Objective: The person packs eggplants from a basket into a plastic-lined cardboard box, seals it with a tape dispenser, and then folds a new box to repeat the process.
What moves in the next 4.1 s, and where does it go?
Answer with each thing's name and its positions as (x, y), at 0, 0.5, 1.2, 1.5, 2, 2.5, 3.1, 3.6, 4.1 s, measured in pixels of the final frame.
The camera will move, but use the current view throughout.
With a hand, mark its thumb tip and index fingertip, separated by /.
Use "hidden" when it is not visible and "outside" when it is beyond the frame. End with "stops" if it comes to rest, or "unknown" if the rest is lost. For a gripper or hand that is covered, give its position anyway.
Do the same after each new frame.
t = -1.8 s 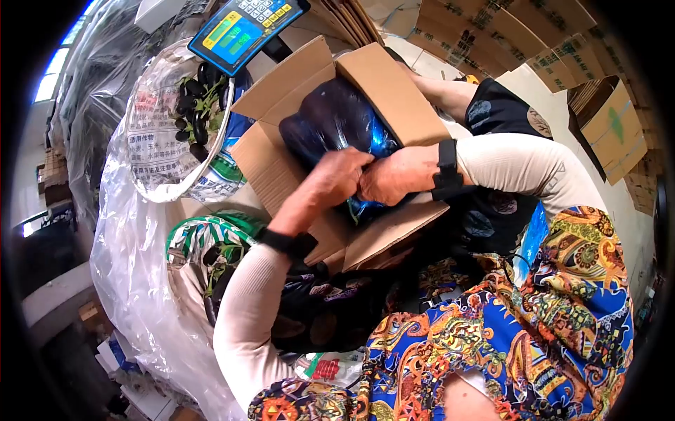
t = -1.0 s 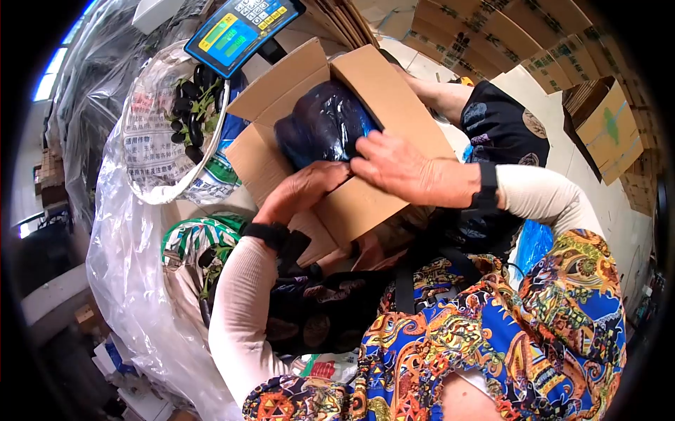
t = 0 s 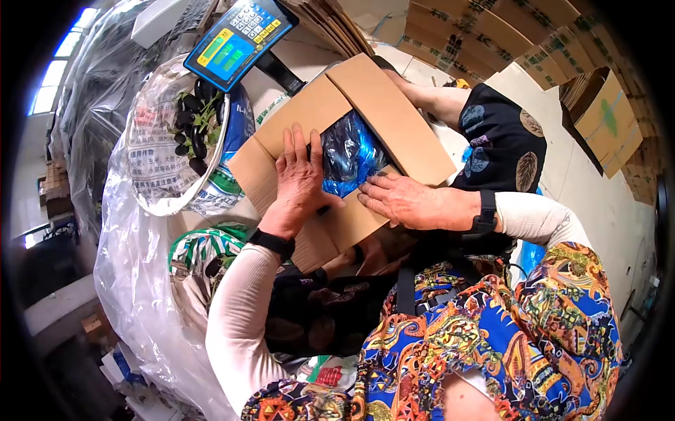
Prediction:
cardboard box: (340, 163) (343, 162) (321, 169) (330, 161) (329, 149) (319, 133) (324, 136) (332, 148) (344, 150)
left hand: (337, 203)/(314, 133) (344, 203)/(313, 132) (256, 178)/(253, 176) (315, 168)/(292, 144) (320, 144)/(294, 123) (305, 115)/(281, 98) (308, 118)/(283, 98) (315, 117)/(279, 90) (318, 105)/(279, 81)
right hand: (391, 217)/(362, 195) (404, 139)/(413, 116) (360, 185)/(352, 148) (357, 184)/(349, 145) (350, 160)/(345, 114) (336, 134)/(323, 94) (342, 129)/(300, 78) (332, 112)/(302, 63) (340, 115)/(306, 71)

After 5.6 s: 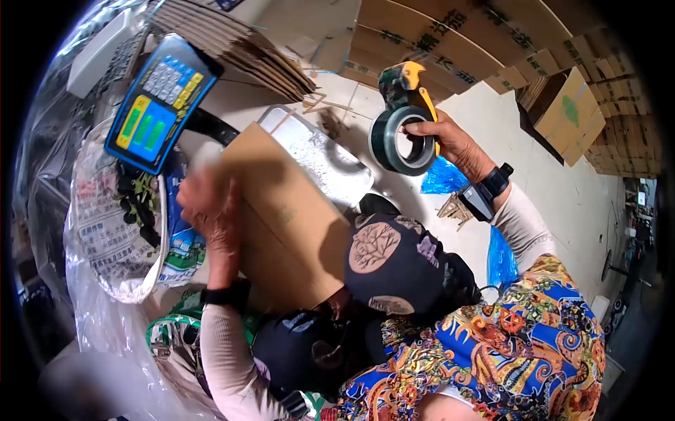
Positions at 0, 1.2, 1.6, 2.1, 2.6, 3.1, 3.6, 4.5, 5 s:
cardboard box: (280, 216) (289, 227) (289, 227) (289, 227) (289, 227) (289, 227) (289, 227) (282, 236) (272, 235)
yellow tape dispenser: (404, 118) (249, 227) (245, 236) (251, 232) (253, 229) (253, 235) (253, 233) (260, 238) (293, 216)
left hand: (233, 178)/(209, 166) (204, 267)/(219, 253) (210, 260)/(221, 256) (208, 269)/(217, 268) (224, 254)/(232, 252) (248, 231)/(247, 234) (228, 231)/(231, 224) (242, 180)/(222, 144) (240, 175)/(231, 152)
right hand: (411, 130)/(401, 116) (271, 255)/(238, 226) (267, 256)/(232, 235) (279, 249)/(246, 224) (282, 244)/(247, 221) (283, 245)/(248, 225) (283, 242)/(252, 221) (279, 242)/(251, 224) (317, 214)/(291, 200)

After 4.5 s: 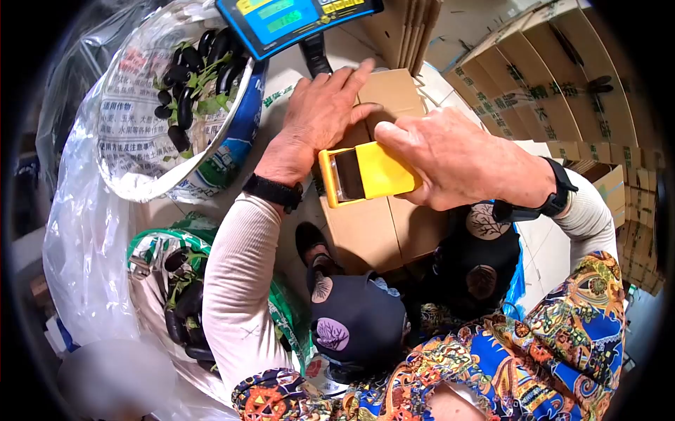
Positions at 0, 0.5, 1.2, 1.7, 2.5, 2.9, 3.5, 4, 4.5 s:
cardboard box: (378, 184) (366, 179) (363, 178) (397, 170) (350, 181) (348, 169) (349, 170) (356, 173) (383, 182)
yellow tape dispenser: (367, 173) (417, 166) (451, 157) (492, 166) (357, 165) (440, 165) (445, 162) (442, 170) (380, 151)
left hand: (371, 109)/(367, 66) (363, 105)/(369, 79) (281, 132)/(293, 124) (356, 151)/(372, 157) (282, 151)/(292, 145) (284, 152)/(300, 154) (281, 155)/(294, 157) (294, 158)/(315, 161) (296, 135)/(313, 129)
right hand: (411, 179)/(401, 144) (455, 169)/(447, 144) (465, 173)/(462, 146) (499, 191)/(502, 157) (403, 174)/(399, 145) (461, 183)/(466, 153) (455, 182)/(457, 154) (449, 186)/(452, 159) (424, 162)/(422, 131)

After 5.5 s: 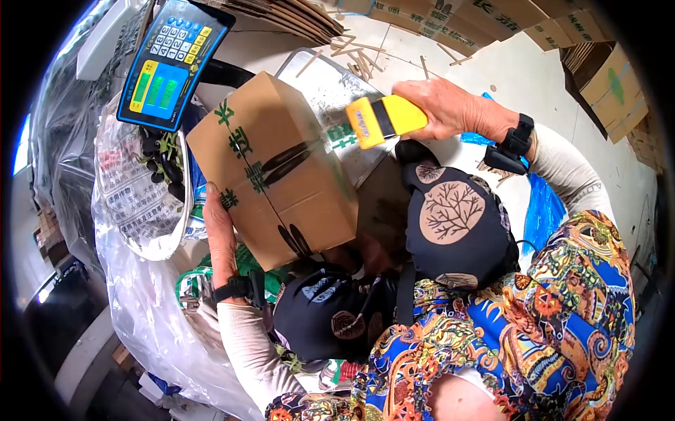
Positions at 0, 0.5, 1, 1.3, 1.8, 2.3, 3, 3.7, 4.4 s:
cardboard box: (272, 174) (271, 172) (273, 172) (276, 168) (366, 133) (347, 166) (321, 148) (359, 127) (359, 127)
yellow tape dispenser: (385, 119) (428, 113) (338, 135) (437, 94) (385, 23) (343, 104) (431, 81) (388, 71) (274, 133)
left hand: (209, 184)/(229, 178) (207, 185)/(228, 180) (208, 184)/(227, 175) (219, 177)/(230, 164) (383, 143)/(364, 90) (299, 202)/(316, 198) (206, 149)/(216, 136) (228, 146)/(219, 132) (207, 181)/(232, 162)
right hand: (408, 134)/(402, 103) (446, 126)/(441, 103) (359, 140)/(353, 131) (442, 106)/(444, 83) outside/(367, 18) (324, 89)/(333, 98) (437, 58)/(406, 51) (400, 101)/(385, 51) (312, 173)/(275, 106)

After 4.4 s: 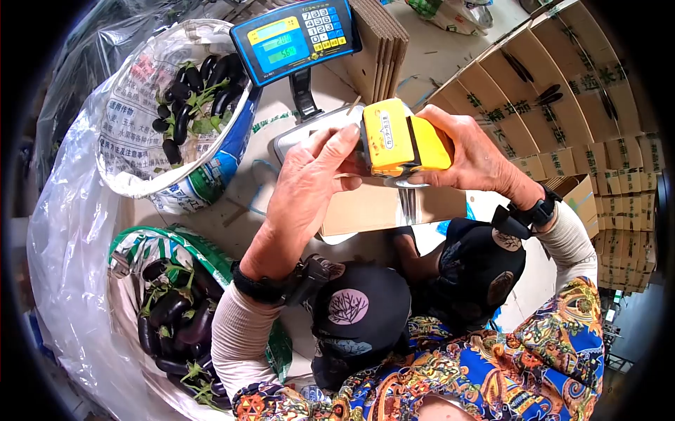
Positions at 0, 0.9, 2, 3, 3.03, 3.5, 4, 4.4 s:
yellow tape dispenser: (404, 141) (388, 151) (390, 161) (399, 168) (400, 168) (404, 169) (387, 170) (358, 174)
left hand: (346, 130)/(366, 135) (336, 146)/(338, 153) (250, 195)/(254, 199) (315, 196)/(310, 190) (312, 192)/(305, 186) (312, 173)/(301, 161) (308, 151)/(319, 143) (330, 129)/(313, 122)
right hand: (416, 182)/(413, 126) (399, 183)/(396, 134) (400, 181)/(396, 142) (389, 189)/(385, 154) (389, 188)/(384, 153) (392, 192)/(385, 156) (398, 187)/(393, 150) (399, 181)/(396, 148)

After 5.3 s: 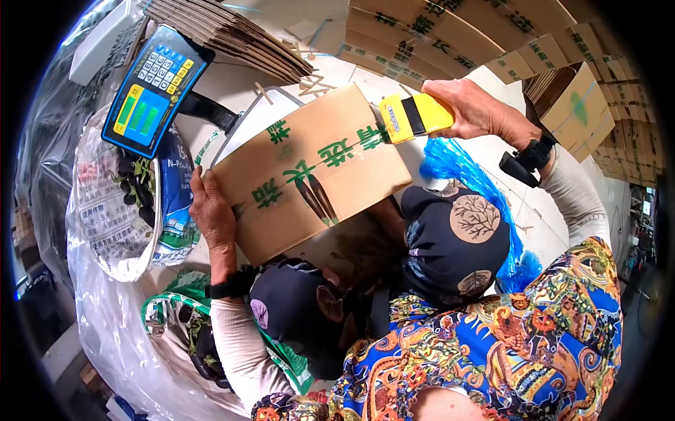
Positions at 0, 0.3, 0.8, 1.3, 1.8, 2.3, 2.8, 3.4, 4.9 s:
cardboard box: (306, 174) (293, 184) (280, 195) (284, 196) (286, 197) (331, 178) (328, 174) (349, 164) (445, 129)
yellow tape dispenser: (416, 116) (395, 138) (381, 150) (391, 156) (395, 151) (446, 146) stops
bundle of blue plastic liners: (485, 189) (485, 189) (485, 189) (485, 189) (485, 189) (485, 189) (485, 189) (522, 182) (511, 220)
left hand: (208, 171)/(198, 165) (196, 188)/(186, 174) (174, 193)/(169, 185) (174, 195)/(170, 187) (171, 197)/(181, 187) (248, 173)/(261, 168) (249, 162)/(264, 158) (246, 151)/(260, 152) (449, 74)/(420, 70)
right hand: (434, 133)/(429, 100) (416, 153)/(409, 120) (397, 164)/(389, 130) (426, 160)/(415, 139) (418, 161)/(416, 142) (384, 107)/(353, 125) (396, 127)/(374, 141) (453, 141)/(458, 126) (495, 167)/(476, 166)

